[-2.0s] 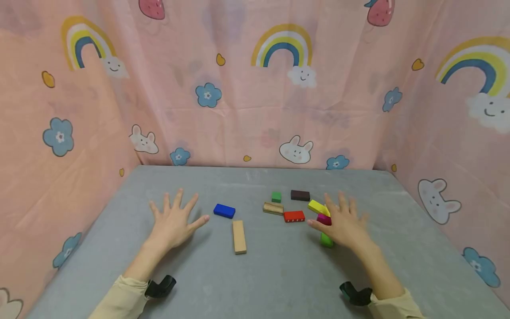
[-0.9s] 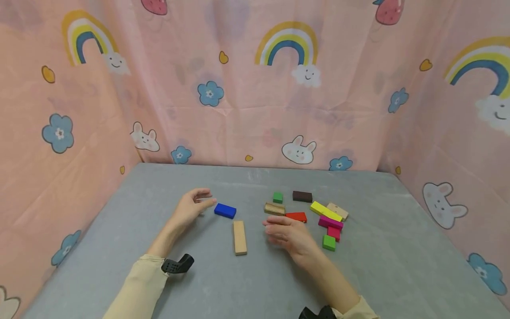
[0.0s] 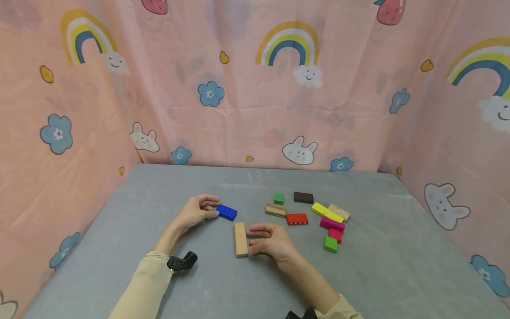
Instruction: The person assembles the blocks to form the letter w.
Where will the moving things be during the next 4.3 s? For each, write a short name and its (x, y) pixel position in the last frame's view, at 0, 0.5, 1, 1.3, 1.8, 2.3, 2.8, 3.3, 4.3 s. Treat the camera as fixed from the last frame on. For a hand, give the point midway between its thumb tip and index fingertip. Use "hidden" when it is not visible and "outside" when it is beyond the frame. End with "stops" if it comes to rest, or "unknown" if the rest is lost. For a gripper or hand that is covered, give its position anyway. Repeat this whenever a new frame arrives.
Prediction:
left hand: (227, 206) (227, 204) (227, 203) (230, 202) (230, 202) (231, 202) (230, 202) (241, 212) (240, 215)

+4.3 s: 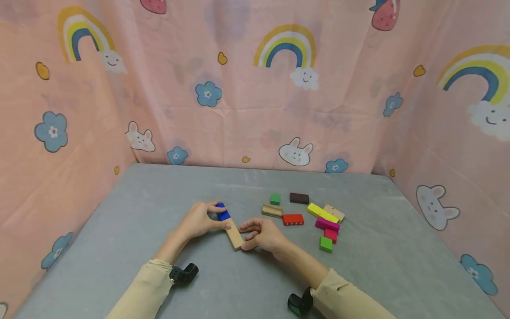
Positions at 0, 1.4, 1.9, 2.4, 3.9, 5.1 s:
light green square block: (326, 244) (326, 244) (326, 244) (324, 244) (297, 228) (251, 250)
right hand: (248, 237) (344, 226) (334, 232) (329, 244) (301, 230) (256, 251)

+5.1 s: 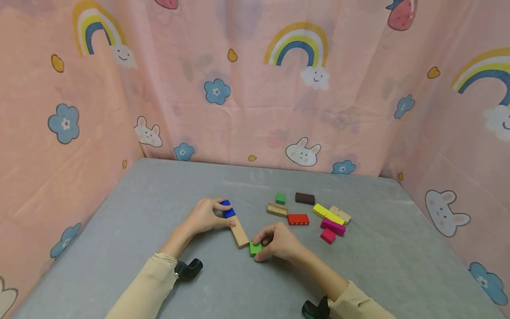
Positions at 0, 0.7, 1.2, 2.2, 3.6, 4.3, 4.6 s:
red rectangular block: (298, 220) (298, 220) (298, 220) (296, 219) (294, 220) (290, 223) (271, 228)
right hand: (262, 250) (261, 250) (262, 249) (300, 218) (298, 220) (294, 222) (277, 231)

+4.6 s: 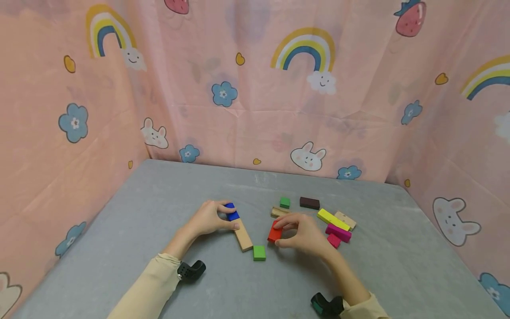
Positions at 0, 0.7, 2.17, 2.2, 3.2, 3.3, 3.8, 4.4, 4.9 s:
magenta rectangular block: (339, 233) (339, 233) (339, 233) (339, 233) (339, 233) (339, 233) (333, 230) (296, 222) (285, 226)
right hand: (282, 235) (276, 240) (276, 241) (276, 241) (340, 225) (343, 227) (338, 226) (303, 215) (292, 223)

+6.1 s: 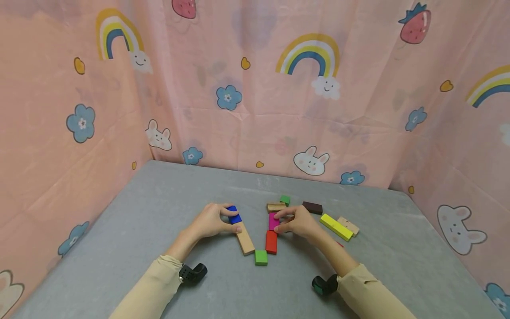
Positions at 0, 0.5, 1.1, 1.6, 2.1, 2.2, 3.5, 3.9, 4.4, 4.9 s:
small dark green block: (284, 200) (284, 200) (284, 200) (284, 200) (286, 199) (285, 200) (288, 197) (285, 213) (283, 212) (279, 211)
right hand: (282, 223) (281, 222) (285, 216) (295, 202) (296, 201) (296, 202) (297, 200) (295, 213) (292, 212) (289, 212)

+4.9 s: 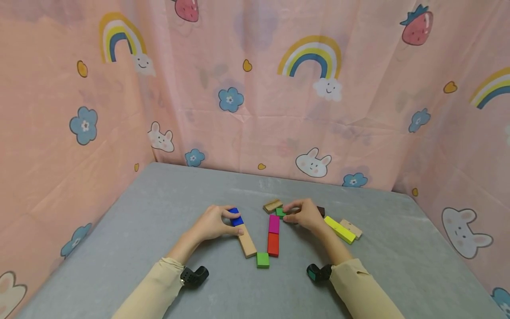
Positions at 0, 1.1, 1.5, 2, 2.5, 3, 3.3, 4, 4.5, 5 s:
right hand: (291, 214) (291, 215) (291, 215) (291, 214) (285, 208) (279, 208) (277, 208) (273, 208) stops

